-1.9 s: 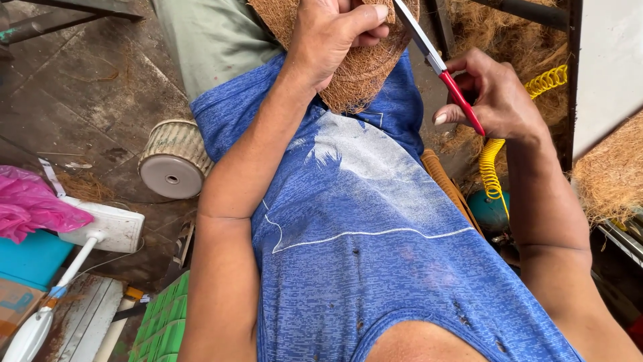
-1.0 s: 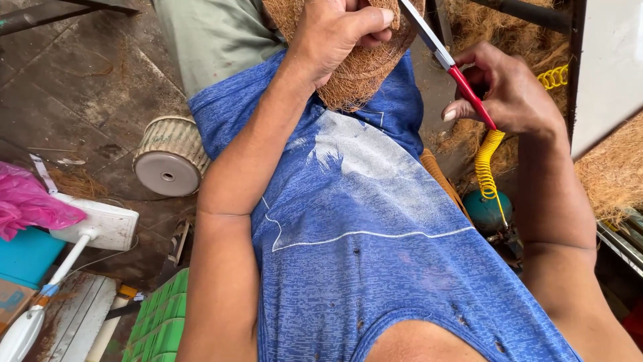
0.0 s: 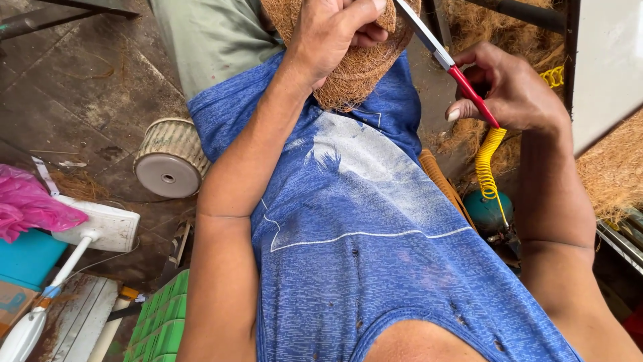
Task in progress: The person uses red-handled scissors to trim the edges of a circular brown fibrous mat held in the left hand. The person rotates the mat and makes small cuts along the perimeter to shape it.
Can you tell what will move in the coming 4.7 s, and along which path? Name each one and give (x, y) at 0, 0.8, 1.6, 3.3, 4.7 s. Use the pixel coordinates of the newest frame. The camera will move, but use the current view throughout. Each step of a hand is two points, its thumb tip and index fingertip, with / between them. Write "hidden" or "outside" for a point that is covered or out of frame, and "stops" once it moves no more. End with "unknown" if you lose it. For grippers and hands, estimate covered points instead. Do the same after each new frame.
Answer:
red-handled scissors: (447, 61) (452, 61) (451, 61) (539, 34) (316, 93)
brown coconut-fiber mat: (354, 44) (353, 45) (354, 45) outside (242, 27)
left hand: (381, 6)/(381, 13) (385, 11)/(374, 21) (382, 12)/(375, 23) (282, 22)/(282, 4) (214, 36)/(216, 33)
right hand: (455, 123)/(454, 73) (458, 119)/(461, 68) (450, 118)/(463, 68) outside (326, 143)/(318, 102)

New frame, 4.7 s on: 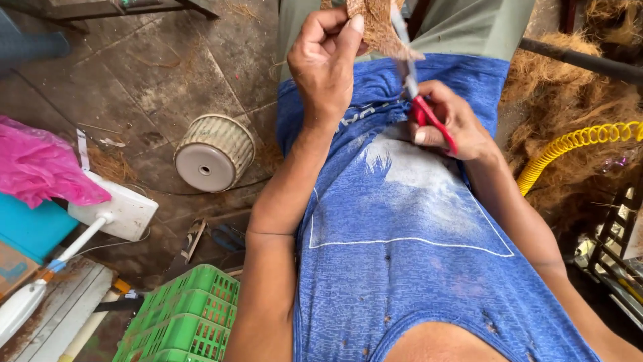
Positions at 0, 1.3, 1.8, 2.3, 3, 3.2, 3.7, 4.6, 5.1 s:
red-handled scissors: (414, 93) (449, 86) (404, 98) (408, 74) (411, 83) (413, 86) (417, 83) stops
brown coconut-fiber mat: (380, 18) (383, 12) (386, 14) (384, 5) (391, 13) (394, 10) (395, 8) (401, 9) (404, 11)
left hand: (355, 22)/(352, 22) (326, 35)/(334, 17) (362, 23)/(359, 15) (358, 17)/outside (367, 16)/outside (375, 17)/outside (384, 13)/outside (385, 15)/outside (386, 18)/outside
right hand: (415, 139)/(410, 102) (456, 151)/(455, 91) (416, 149)/(403, 106) (386, 118)/(418, 76) (390, 129)/(420, 87) (394, 131)/(417, 91) (396, 127)/(419, 88) stops

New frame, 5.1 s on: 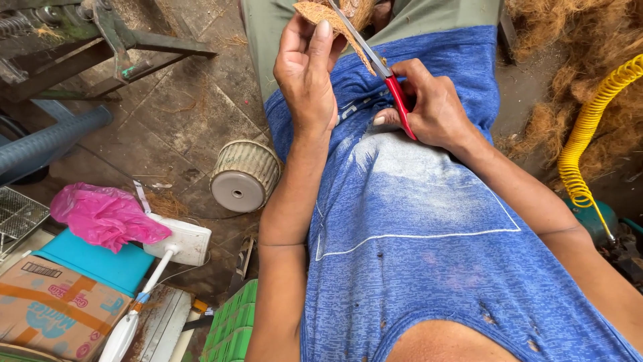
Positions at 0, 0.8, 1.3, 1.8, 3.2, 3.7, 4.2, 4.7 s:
red-handled scissors: (385, 71) (387, 73) (386, 78) (386, 83) (364, 98) (359, 100) stops
brown coconut-fiber mat: (340, 13) (344, 17) (343, 23) (356, 33) (301, 61) (303, 67) stops
left hand: (323, 27)/(317, 5) (329, 31)/(325, 11) (298, 31)/(310, 15) (322, 17)/(326, 28) (274, 87)/(279, 76) (276, 81)/(283, 89) stops
right hand: (372, 121)/(391, 75) (376, 122)/(394, 76) (377, 124)/(393, 79) (397, 133)/(393, 96) (370, 139)/(373, 94) (382, 145)/(367, 106) (373, 147)/(365, 110) (368, 144)/(368, 108)

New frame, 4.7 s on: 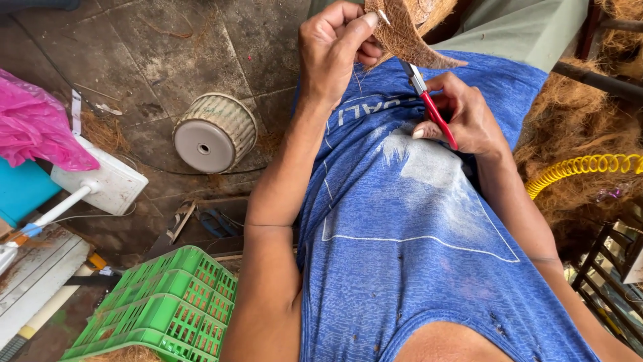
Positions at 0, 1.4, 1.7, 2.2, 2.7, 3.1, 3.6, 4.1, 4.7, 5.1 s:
red-handled scissors: (418, 84) (411, 85) (409, 88) (409, 102) (483, 111) (435, 120) (446, 86) (442, 89) (434, 75) (431, 88)
brown coconut-fiber mat: (412, 18) (406, 10) (399, 2) (375, 13) (354, 9) (358, 19) (362, 21) (373, 16) (347, 16) (339, 19)
left hand: (373, 18)/(373, 30) (363, 9)/(366, 16) (358, 24)/(360, 28) (330, 52)/(329, 45) (340, 71)/(337, 70) (345, 70)/(345, 68) (354, 57)/(357, 39) (356, 44)/(357, 29) (297, 51)/(296, 59) (301, 60)/(293, 58)
right hand: (413, 132)/(424, 98) (410, 135)/(415, 100) (412, 139)/(412, 102) (406, 146)/(417, 100) (489, 165)/(498, 108) (444, 169)/(454, 117) (448, 145)/(467, 79) (447, 142)/(455, 88) (433, 128)/(442, 72) (432, 141)/(443, 85)

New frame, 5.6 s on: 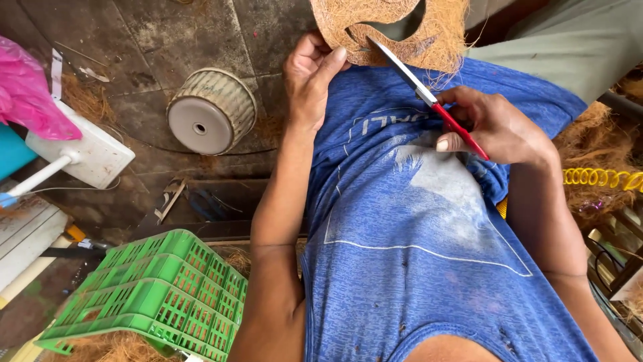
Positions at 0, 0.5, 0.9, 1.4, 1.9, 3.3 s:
red-handled scissors: (428, 98) (473, 125) (429, 121) (426, 110) (470, 152) (442, 88)
brown coconut-fiber mat: (388, 15) (382, 9) (389, 18) (394, 24) (393, 19) outside
left hand: (344, 53)/(337, 44) (333, 47)/(330, 33) (346, 58)/(346, 39) (342, 57)/(336, 43) (353, 58)/(344, 39) outside
right hand: (437, 149)/(430, 110) (488, 177)/(474, 136) (455, 165)/(433, 134) (450, 155)/(429, 125) (487, 201)/(479, 153) (469, 154)/(413, 103)

